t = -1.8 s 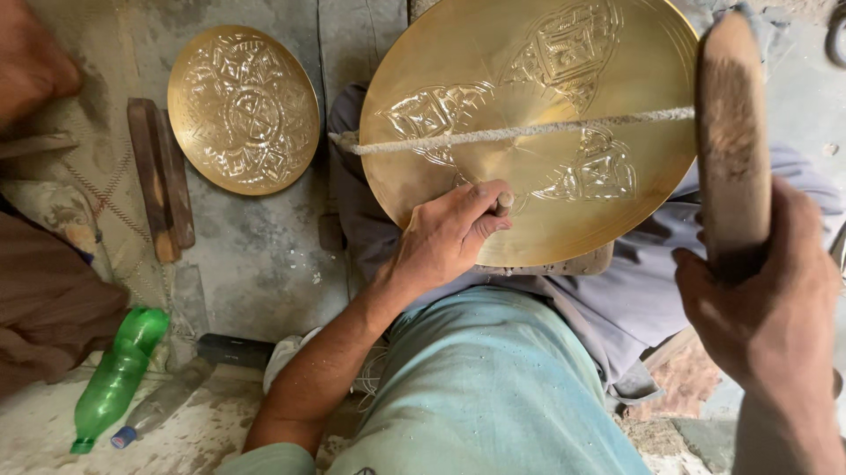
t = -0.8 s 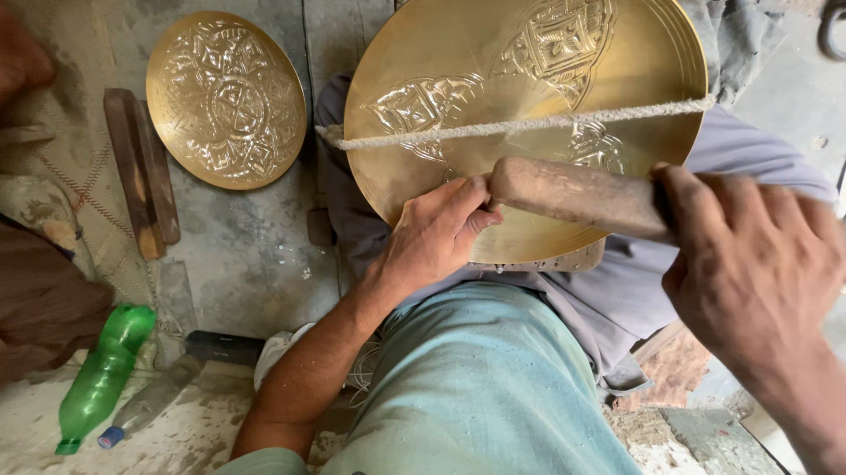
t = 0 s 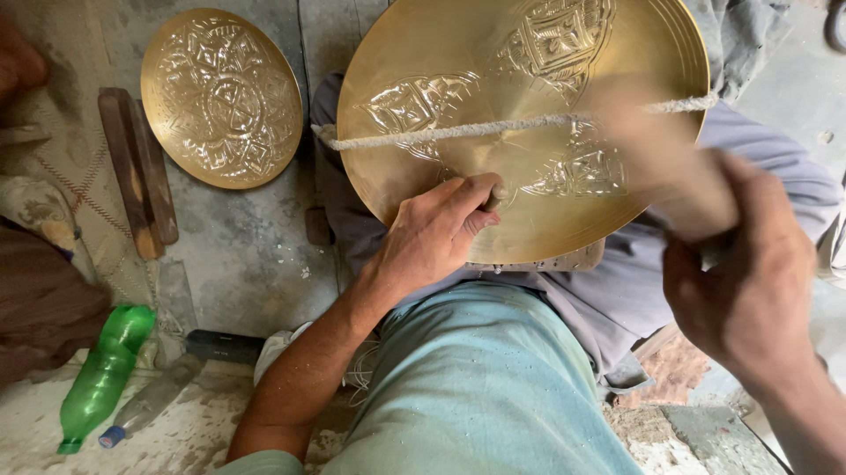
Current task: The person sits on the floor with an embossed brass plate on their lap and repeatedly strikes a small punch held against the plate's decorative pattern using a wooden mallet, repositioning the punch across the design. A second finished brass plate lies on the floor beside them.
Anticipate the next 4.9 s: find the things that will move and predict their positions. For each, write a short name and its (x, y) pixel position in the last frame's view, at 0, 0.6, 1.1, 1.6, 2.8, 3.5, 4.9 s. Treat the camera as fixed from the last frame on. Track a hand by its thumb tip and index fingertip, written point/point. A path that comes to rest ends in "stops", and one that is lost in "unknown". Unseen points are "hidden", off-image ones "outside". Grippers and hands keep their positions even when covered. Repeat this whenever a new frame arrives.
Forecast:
wooden mallet: (671, 172) (647, 178) (678, 172) (640, 184) (703, 183) (598, 226) (593, 236)
small engraving punch: (496, 197) (498, 196) (498, 197) (498, 196) (501, 201) (494, 207) (497, 215)
left hand: (495, 216)/(493, 187) (494, 218)/(497, 186) (491, 217)/(497, 187) (492, 220)/(497, 187) (495, 226)/(498, 191) (494, 230)/(497, 194) (489, 240)/(499, 204)
right hand: (674, 231)/(694, 170) (678, 228)/(703, 168) (677, 235)/(702, 173) (667, 231)/(703, 178) (683, 263)/(696, 203) (674, 266)/(695, 203) (655, 278)/(673, 219)

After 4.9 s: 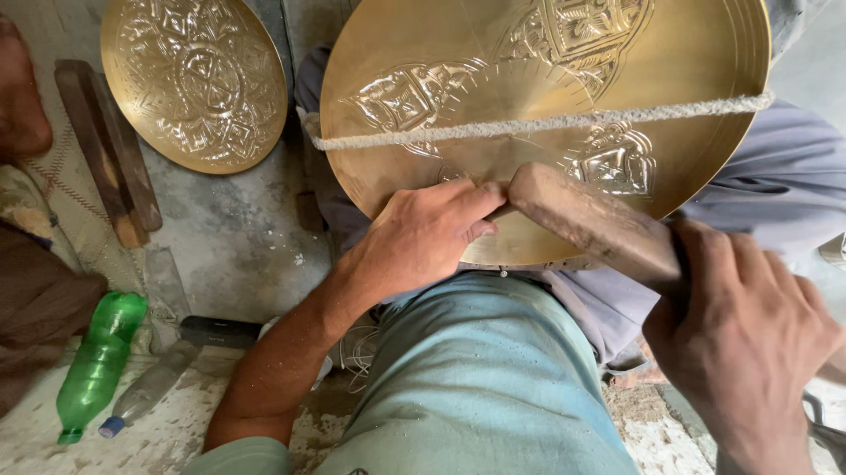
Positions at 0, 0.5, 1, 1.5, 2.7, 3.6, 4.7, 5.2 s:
wooden mallet: (605, 231) (657, 258) (772, 230) (771, 224) (472, 113) (492, 159) (499, 160) (506, 145)
small engraving punch: (501, 208) (485, 197) (416, 201) (348, 206) (415, 169) (430, 182) hidden (437, 185)
left hand: (492, 236)/(504, 197) (478, 220)/(480, 185) (405, 162)/(337, 141) (381, 213)/(359, 208) (446, 179)/(418, 173) (452, 181)/(425, 180) (455, 187)/(428, 185) (460, 189)/(432, 183)
right hand: (672, 278)/(697, 215) (703, 310)/(726, 262) (709, 268)/(738, 247) (716, 260)/(744, 234) (655, 150)/(604, 78) (657, 161)/(587, 90) (671, 202)/(595, 99) (678, 173)/(614, 109)

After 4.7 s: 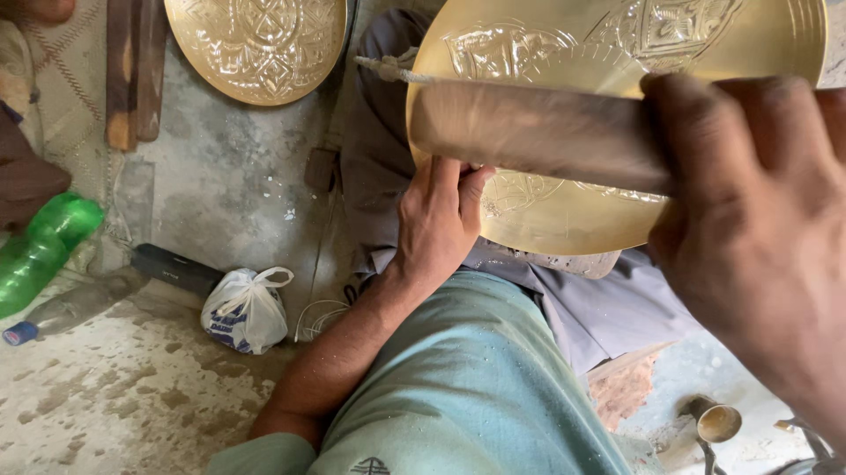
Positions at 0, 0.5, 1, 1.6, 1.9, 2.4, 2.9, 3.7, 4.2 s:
wooden mallet: (562, 135) (567, 127) (565, 130) (577, 152) (571, 154) (588, 156) (712, 215) (719, 221) (740, 241)
small engraving punch: hidden (474, 163) (474, 166) (474, 170) (474, 173) (474, 176) (448, 154) (336, 138) (518, 171)
left hand: (490, 169)/(468, 159) (493, 172)/(470, 159) (492, 174)/(470, 164) (495, 179)/(471, 175) (491, 180)/(472, 160) (490, 183)/(470, 171) (464, 186)/(448, 153) (365, 145)/(354, 131) (526, 205)/(521, 163)
right hand: (691, 202)/(667, 93) (700, 183)/(674, 110) (696, 171)/(682, 85) (703, 169)/(680, 84) (689, 182)/(684, 104) (707, 184)/(694, 121) (699, 273)/(737, 246) (628, 243)/(686, 229) (656, 267)/(703, 250)

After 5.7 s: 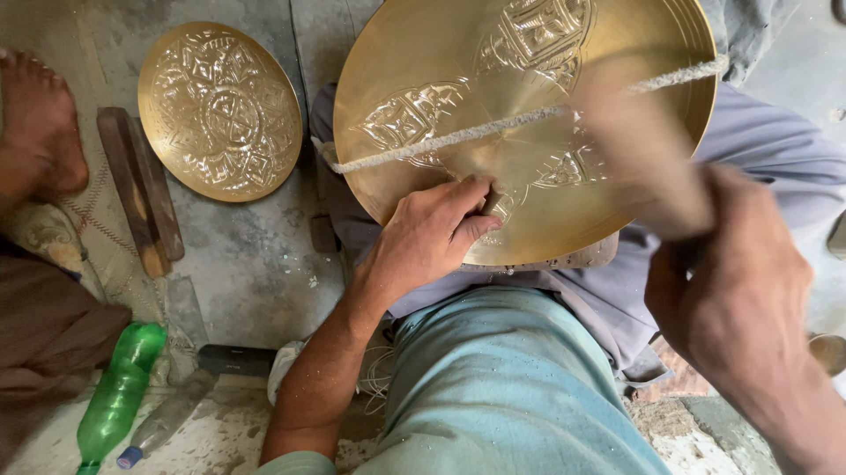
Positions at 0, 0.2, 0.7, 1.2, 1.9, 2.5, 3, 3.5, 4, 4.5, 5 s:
wooden mallet: (650, 158) (663, 165) (586, 207) (593, 210) (683, 147) (579, 198) (590, 186) (661, 162) (612, 180) (627, 186) (602, 197)
right hand: (670, 229)/(684, 165) (665, 229)/(693, 173) (670, 242)/(679, 188) (684, 241)/(680, 184) (647, 217)/(682, 146) (672, 224)/(668, 151) (672, 227)/(681, 153) (657, 234)/(661, 157) (670, 231)/(655, 154) (661, 236)/(649, 173) (667, 249)/(664, 185)

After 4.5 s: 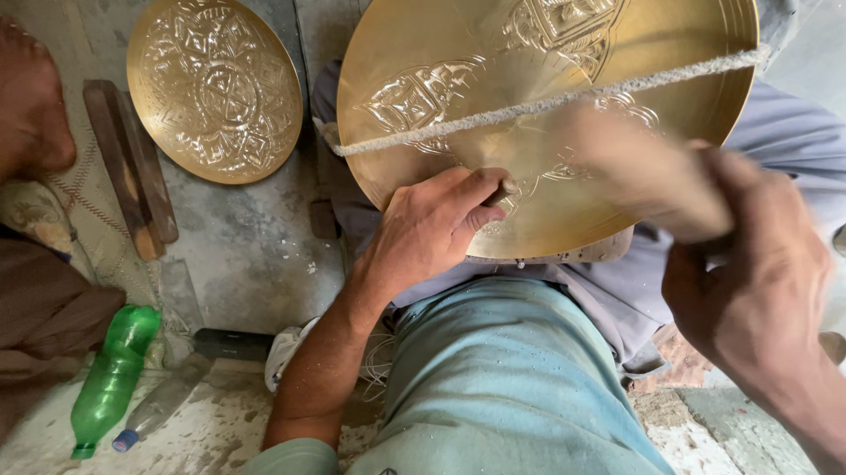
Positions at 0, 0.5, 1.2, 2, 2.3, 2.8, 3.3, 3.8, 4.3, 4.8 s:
wooden mallet: (654, 174) (622, 186) (666, 178) (587, 187) (590, 189) (816, 184) (702, 115) (490, 163) (472, 122) (488, 85)
small engraving punch: (504, 190) (505, 191) (492, 187) (484, 189) (482, 191) (398, 202) (436, 186) (441, 198) (437, 191) (439, 189)
left hand: (503, 214)/(497, 186) (502, 215)/(498, 189) (496, 213)/(490, 179) (495, 210)/(489, 179) (493, 209)/(490, 176) (438, 208)/(419, 198) (465, 195)/(440, 192) (462, 199)/(442, 205) stops
right hand: (688, 230)/(681, 160) (691, 243)/(693, 174) (717, 221)/(727, 173) (678, 215)/(695, 159) (676, 226)/(695, 159) (730, 244)/(761, 227) (699, 205)/(723, 154) (608, 141)/(557, 93) (605, 146)/(542, 75) (590, 129)/(540, 60)

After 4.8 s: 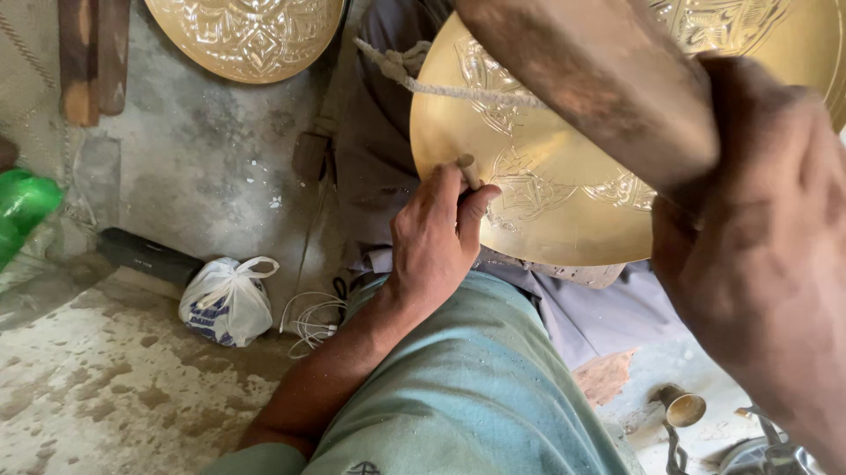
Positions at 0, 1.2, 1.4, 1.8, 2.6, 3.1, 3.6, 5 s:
wooden mallet: (608, 86) (583, 169) (578, 158) (613, 197) (727, 305) (713, 299) (809, 196) (755, 199)
small engraving punch: (471, 172) (485, 196) (484, 186) (465, 193) (422, 174) (520, 152) (540, 167) (539, 179)
left hand: (497, 189)/(468, 185) (506, 204)/(477, 194) (507, 207)/(480, 198) (490, 203)/(473, 195) (449, 186)/(429, 161) (527, 184)/(522, 145) (543, 195)/(541, 168) (537, 205)/(547, 178)
right hand: (686, 169)/(683, 82) (714, 191)/(698, 103) (713, 193)/(681, 115) (765, 241)/(754, 184) (689, 292)/(710, 291) (677, 285)/(711, 287) (753, 259)/outside (737, 256)/(770, 210)

